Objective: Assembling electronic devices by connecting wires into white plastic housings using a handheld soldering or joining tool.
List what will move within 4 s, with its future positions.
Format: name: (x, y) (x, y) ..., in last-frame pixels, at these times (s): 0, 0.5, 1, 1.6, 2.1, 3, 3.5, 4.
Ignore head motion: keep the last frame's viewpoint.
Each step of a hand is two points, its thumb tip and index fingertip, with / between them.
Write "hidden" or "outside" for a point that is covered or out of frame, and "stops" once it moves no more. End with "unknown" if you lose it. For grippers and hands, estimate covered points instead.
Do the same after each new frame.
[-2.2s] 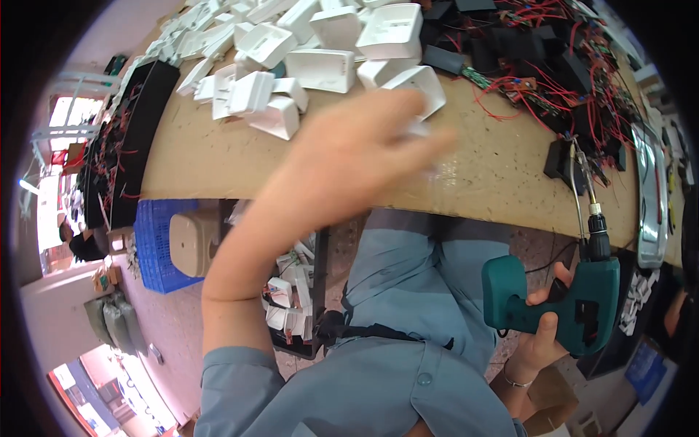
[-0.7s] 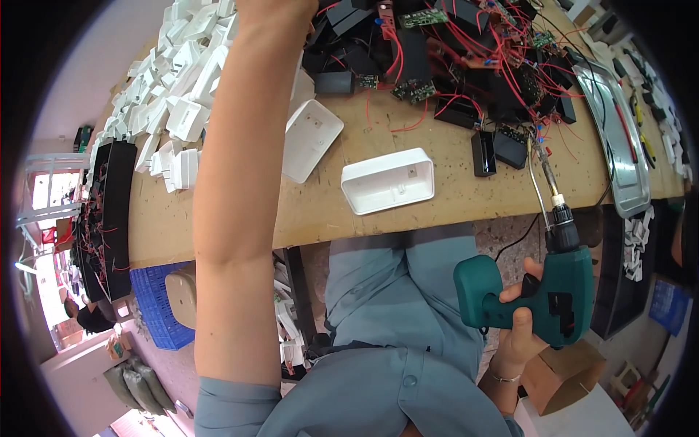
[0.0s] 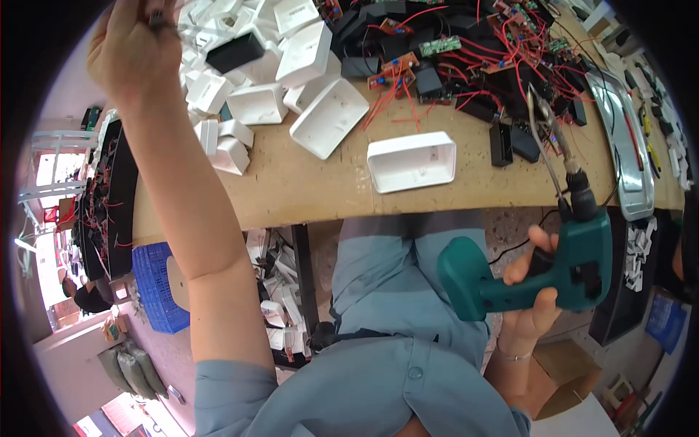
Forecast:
teal soldering gun: (572, 260) (490, 196) (547, 269) (516, 300) (491, 298) (486, 276) stops
circuit board with black capacitor and red wires: (224, 48) (297, 189) (300, 180) stops
right hand: (550, 293)/(553, 225) (486, 221)/(476, 163) (510, 305)/(530, 236) (471, 335)/(496, 281) (435, 335)/(467, 284) (431, 315)/(465, 274) (433, 314)/(461, 285) (429, 315)/(453, 286)

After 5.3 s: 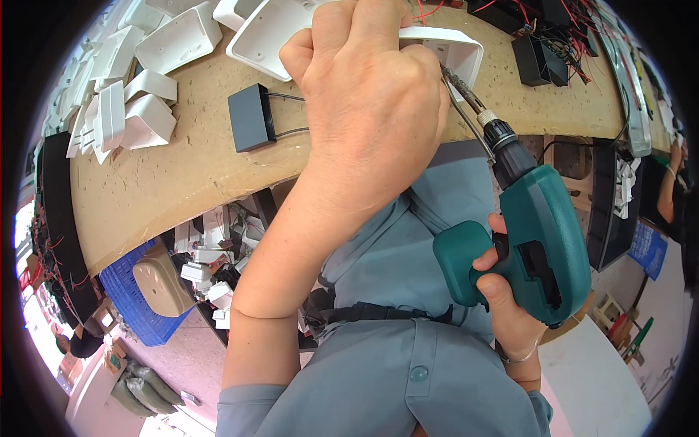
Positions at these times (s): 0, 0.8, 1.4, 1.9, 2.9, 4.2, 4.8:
teal soldering gun: (537, 219) (542, 240) (560, 262) (562, 265) (569, 262) (571, 245) (575, 242)
circuit board with black capacitor and red wires: (255, 117) (254, 118) (256, 118) (255, 120) (251, 114) (374, 142) (381, 143)
left hand: (429, 78)/(416, 72) (429, 77)/(416, 71) (430, 72)/(416, 68) (433, 81)/(423, 63) (343, 133)/(302, 105) (333, 83)/(321, 92) (339, 97)/(331, 80)
right hand: (475, 281)/(495, 257) (474, 306)/(516, 232) (494, 316)/(532, 245) (498, 317)/(533, 246) (521, 299)/(551, 231) (528, 280)/(554, 217) (531, 273)/(561, 212)

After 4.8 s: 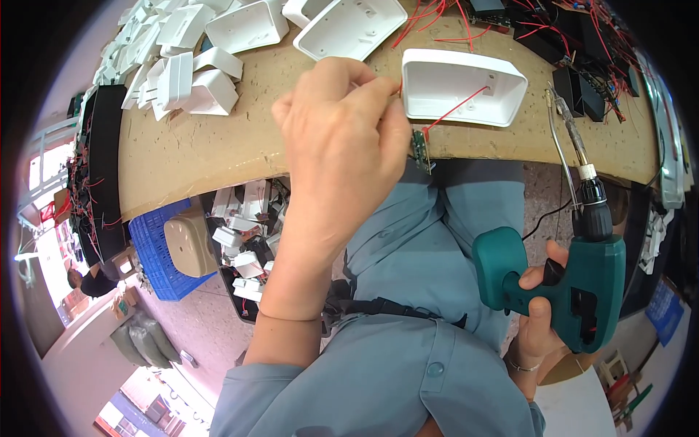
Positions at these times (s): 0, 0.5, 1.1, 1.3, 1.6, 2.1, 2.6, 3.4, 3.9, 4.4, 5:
teal soldering gun: (585, 275) (590, 267) (600, 282) (592, 292) (572, 286) (563, 269) (566, 261) (571, 248) (571, 244) (571, 245) (570, 251)
white plastic housing: (463, 87) (463, 87) (463, 87) (463, 87) (474, 88) (479, 86) (485, 86) (488, 85) hidden hidden hidden
circuit board with black capacitor and red wires: (419, 149) (409, 129) (331, 116) (324, 124) (334, 114) (338, 109) (340, 108) (339, 106) hidden hidden hidden
left hand: (388, 102)/(383, 86) (389, 106)/(390, 91) (463, 113)/(469, 103) (461, 106)/(461, 90) (459, 92)/(459, 87) (454, 86)/(452, 91) stops
right hand: (537, 296)/(578, 244) (546, 290)/(584, 235) (551, 306)/(594, 243) (545, 323)/(580, 255) (520, 323)/(558, 263) (506, 306)/(537, 252) (507, 299)/(541, 247) (514, 287)/(541, 245) (515, 283)/(540, 248) (517, 283)/(548, 252) (511, 292)/(543, 261)

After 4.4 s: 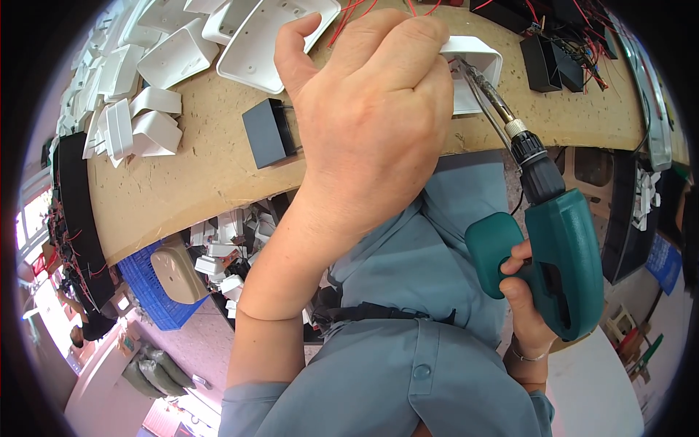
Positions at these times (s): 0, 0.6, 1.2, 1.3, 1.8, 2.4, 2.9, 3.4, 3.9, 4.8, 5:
teal soldering gun: (559, 236) (558, 243) (557, 240) (558, 240) (558, 255) (561, 246) (556, 237) (557, 262) (577, 277) (588, 268) (590, 258)
white plastic housing: hidden hidden hidden hidden hidden (442, 73) (441, 72) (440, 73) (432, 68) (103, 179) (89, 196)
circuit board with black capacitor and red wires: hidden hidden hidden hidden hidden (271, 132) (268, 132) (269, 134) (265, 130) (131, 222) (104, 234)
right hand: (501, 287)/(534, 244) (496, 295)/(529, 255) (492, 292)/(526, 246) (495, 292)/(529, 248) (489, 305)/(530, 242) (498, 297)/(528, 253) (485, 292)/(526, 228) (488, 310)/(529, 247) (523, 319)/(560, 248) (554, 296)/(583, 234) (555, 293)/(587, 221)

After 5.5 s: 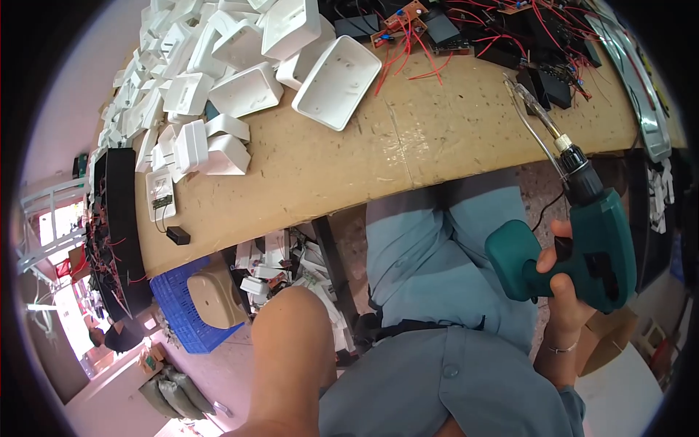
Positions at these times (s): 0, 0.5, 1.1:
teal soldering gun: (590, 238) (583, 228) (584, 225)
right hand: (558, 279)/(576, 214) (554, 271)/(568, 210) (561, 253)/(579, 197)

